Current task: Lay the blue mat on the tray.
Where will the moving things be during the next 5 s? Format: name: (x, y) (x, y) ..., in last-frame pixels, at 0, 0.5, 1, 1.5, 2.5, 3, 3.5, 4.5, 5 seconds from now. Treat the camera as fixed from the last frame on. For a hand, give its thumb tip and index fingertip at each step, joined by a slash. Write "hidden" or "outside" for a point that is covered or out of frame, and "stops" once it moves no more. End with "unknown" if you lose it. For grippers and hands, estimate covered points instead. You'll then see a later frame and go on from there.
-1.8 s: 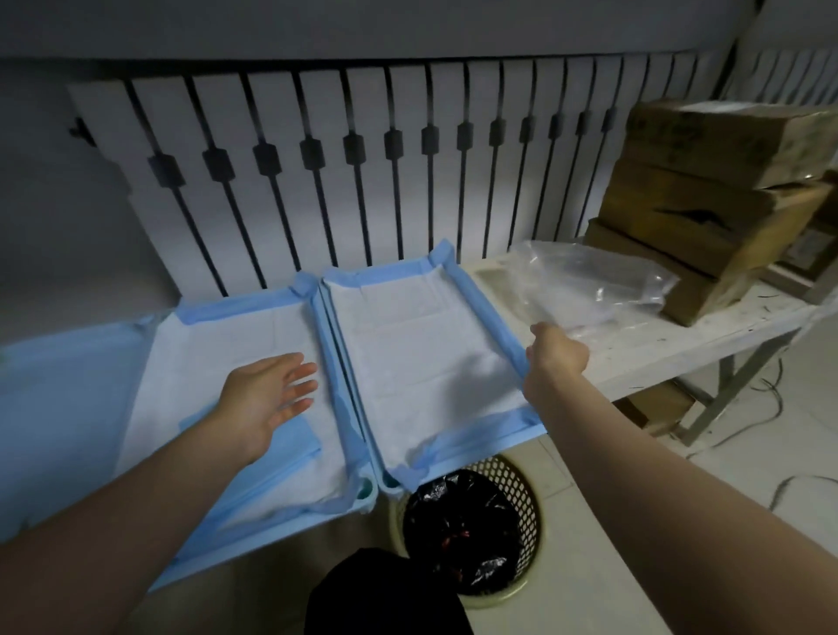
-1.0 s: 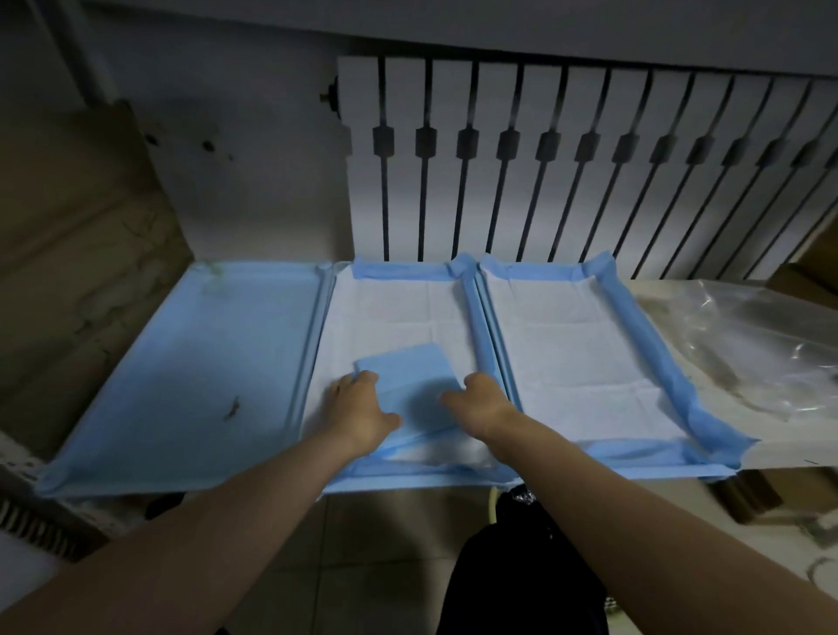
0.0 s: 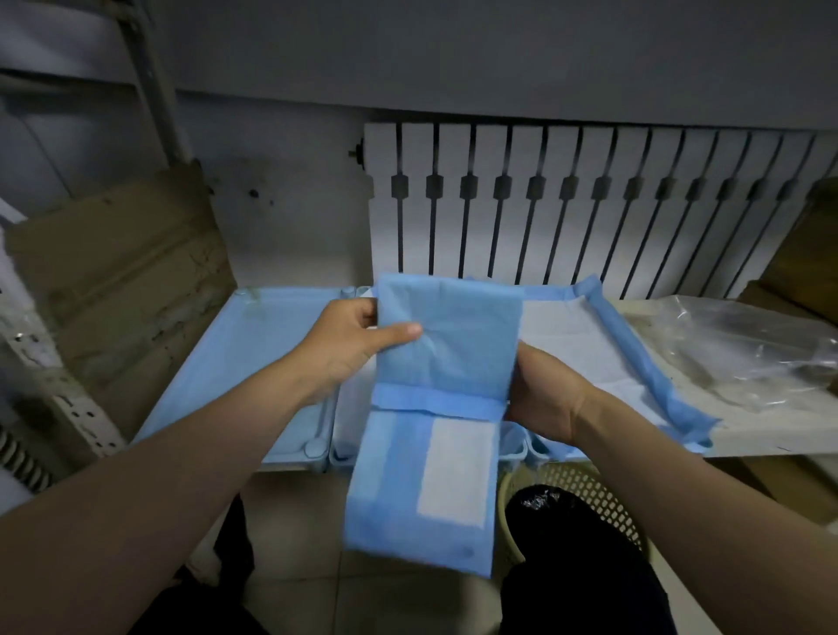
blue and white absorbent mat: (435, 412) (405, 460) (399, 485) (400, 488) (445, 460) (424, 501) (415, 514) (442, 501) (403, 520)
left hand: (417, 327)/(414, 312) (393, 366)/(379, 374) (377, 392)/(373, 400) (370, 398)/(374, 411) (409, 392)/(413, 374) (409, 377)/(417, 377) (400, 366)/(440, 371) (334, 345)/(360, 355) (394, 359)/(411, 372)
right hand: (484, 333)/(460, 349) (506, 399)/(498, 338) (459, 463)/(424, 392) (422, 518)/(409, 403) (467, 389)/(459, 384) (480, 374)/(468, 358) (409, 406)/(436, 349) (538, 353)/(536, 388) (467, 442)/(444, 413)

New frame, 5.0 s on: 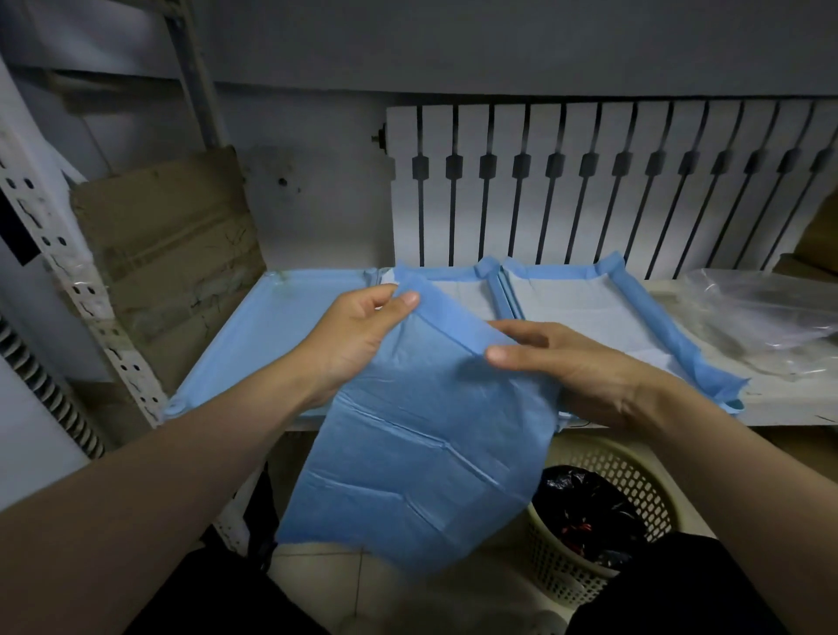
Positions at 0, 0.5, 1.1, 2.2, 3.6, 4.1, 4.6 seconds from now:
blue and white absorbent mat: (426, 432) (433, 454) (430, 404) (442, 393) (391, 419) (392, 432) (480, 440)
left hand: (416, 293)/(432, 308) (506, 385)/(480, 314) (422, 307)/(433, 314) (339, 276)/(256, 236) (380, 276)/(369, 291) (372, 304)/(339, 256) (404, 240)/(405, 243)
right hand: (486, 362)/(464, 345) (499, 286)/(473, 317) (442, 319)/(459, 291) (547, 276)/(528, 292) (547, 293)/(550, 292) (543, 246)/(542, 263) (442, 310)/(456, 288)

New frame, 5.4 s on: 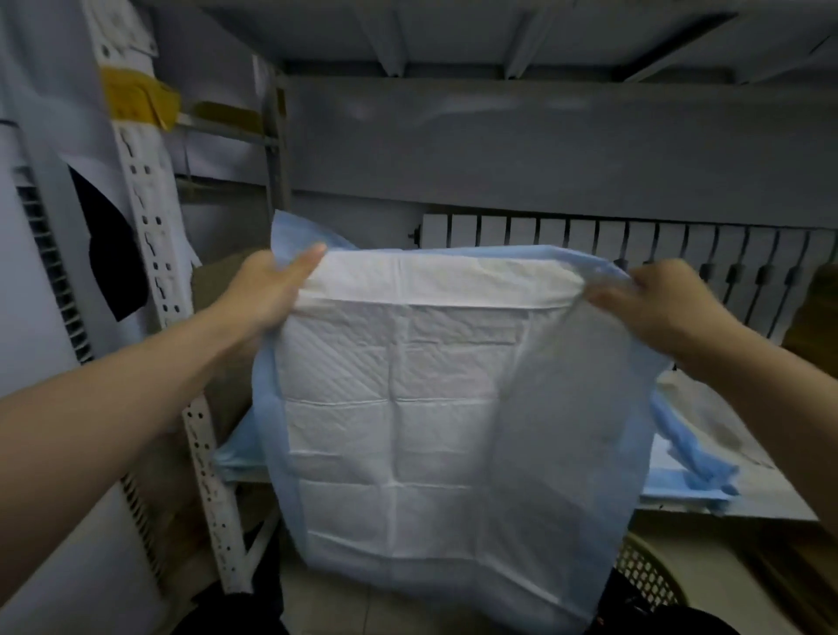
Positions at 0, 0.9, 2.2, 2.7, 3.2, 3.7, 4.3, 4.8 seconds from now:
blue and white absorbent mat: (452, 419) (435, 305) (437, 367) (420, 408) (404, 453) (408, 405) (404, 427) (410, 434)
left hand: (327, 244)/(326, 271) (337, 181)/(348, 169) unknown
right hand: (586, 282)/(609, 315) (572, 132)/(562, 144) (550, 365)/(552, 369) (544, 393)/(538, 396) (521, 418)/(522, 401) (503, 349)/(524, 352) (501, 384)/(493, 373) (499, 413)/(499, 401)

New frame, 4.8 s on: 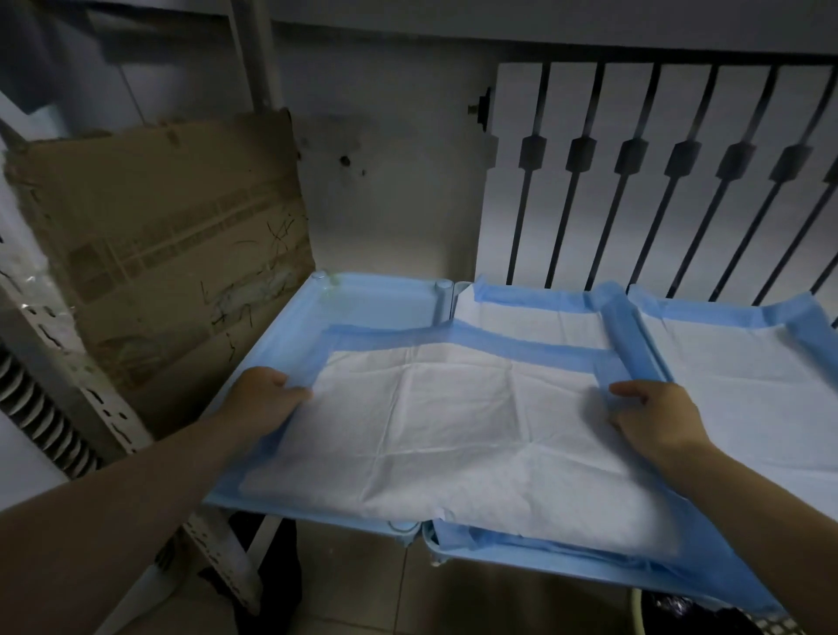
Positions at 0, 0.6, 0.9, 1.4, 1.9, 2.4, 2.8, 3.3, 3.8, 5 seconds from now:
blue and white absorbent mat: (465, 439) (463, 427) (451, 429) (437, 425) (448, 434) (436, 436) (436, 440) (431, 440) (439, 442) (441, 422)
left hand: (306, 388)/(297, 388) (299, 378)/(288, 355) (303, 387)/(277, 364) (264, 439)/(234, 396) (227, 413)/(231, 367) (199, 423)/(215, 404) (264, 497)/(272, 463) (213, 498)/(244, 459) (413, 557)/(398, 444) (413, 463)/(440, 432)
right hand: (615, 416)/(613, 392) (625, 411)/(620, 382) (611, 425)/(609, 395) (459, 467)/(453, 421) (407, 534)/(405, 476) (370, 500)/(348, 458) (364, 504)/(346, 471) (400, 504)/(389, 490) (506, 513)/(500, 483) (623, 612)/(610, 555)

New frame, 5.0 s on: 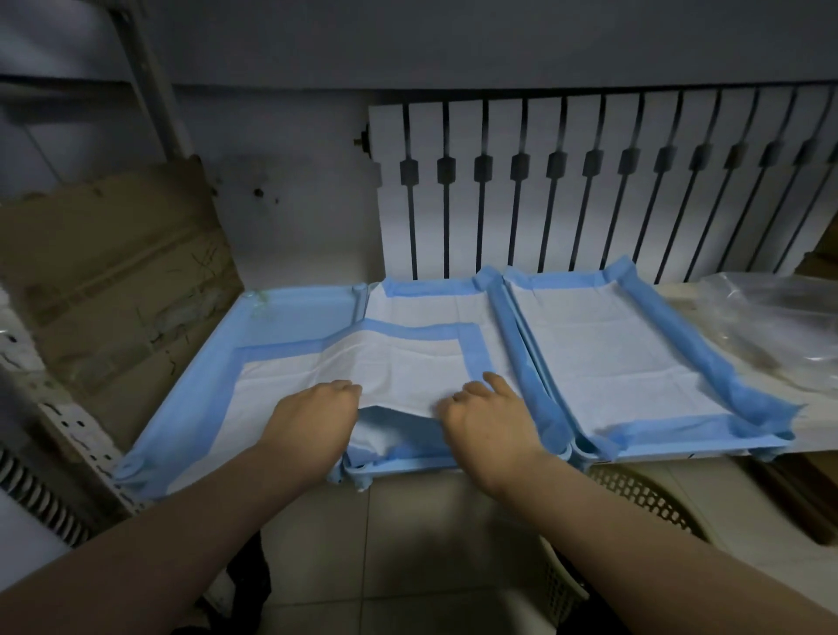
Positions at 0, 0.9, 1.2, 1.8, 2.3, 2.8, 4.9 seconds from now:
blue and white absorbent mat: (347, 380) (304, 316) (219, 384) (117, 458) (24, 481) (40, 450) (280, 397)
left hand: (333, 417)/(352, 392) (156, 294)/(155, 293) (129, 210)/(105, 213) outside outside outside (231, 298)/(232, 307)
right hand: (481, 479)/(469, 444) (521, 184)/(500, 207) (392, 219)/(435, 126) (104, 251)/(130, 262) (113, 131)/(120, 171) (298, 52)/(310, 118) (362, 290)/(357, 297)

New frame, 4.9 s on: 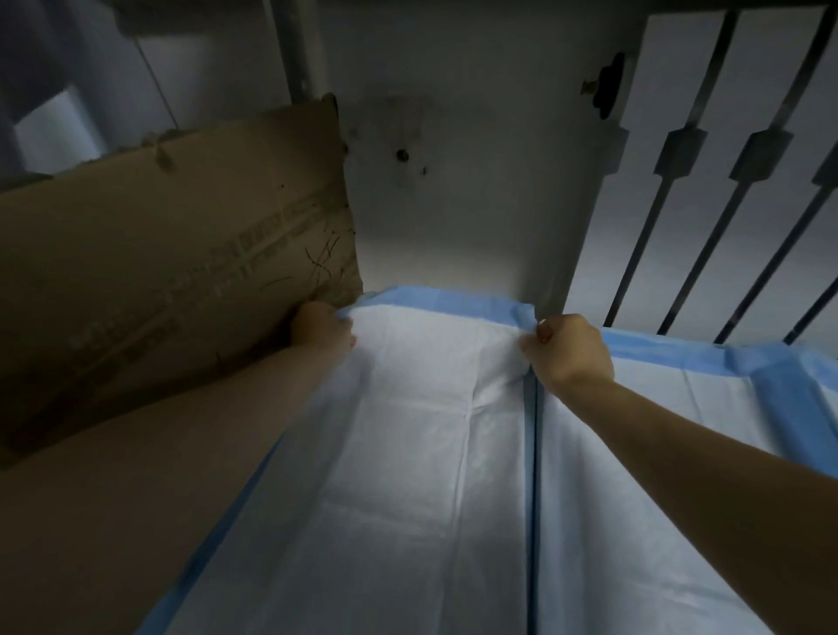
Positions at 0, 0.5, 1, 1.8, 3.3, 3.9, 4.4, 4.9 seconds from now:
blue and white absorbent mat: (393, 484) (419, 456) (430, 456) (406, 469) stops
left hand: (347, 315)/(346, 324) (378, 319)/(353, 287) (420, 369)/(398, 331) (411, 363)/(396, 324) (413, 385)/(381, 344) (395, 437)/(366, 380) (370, 505)/(353, 428) (315, 566)/(305, 479)
right hand: (537, 340)/(532, 355) (549, 330)/(536, 342) (542, 315)/(542, 327) (403, 374)/(401, 333) (433, 360)/(485, 334) (439, 423)/(462, 366) (418, 441)/(466, 401) (357, 517)/(370, 440)

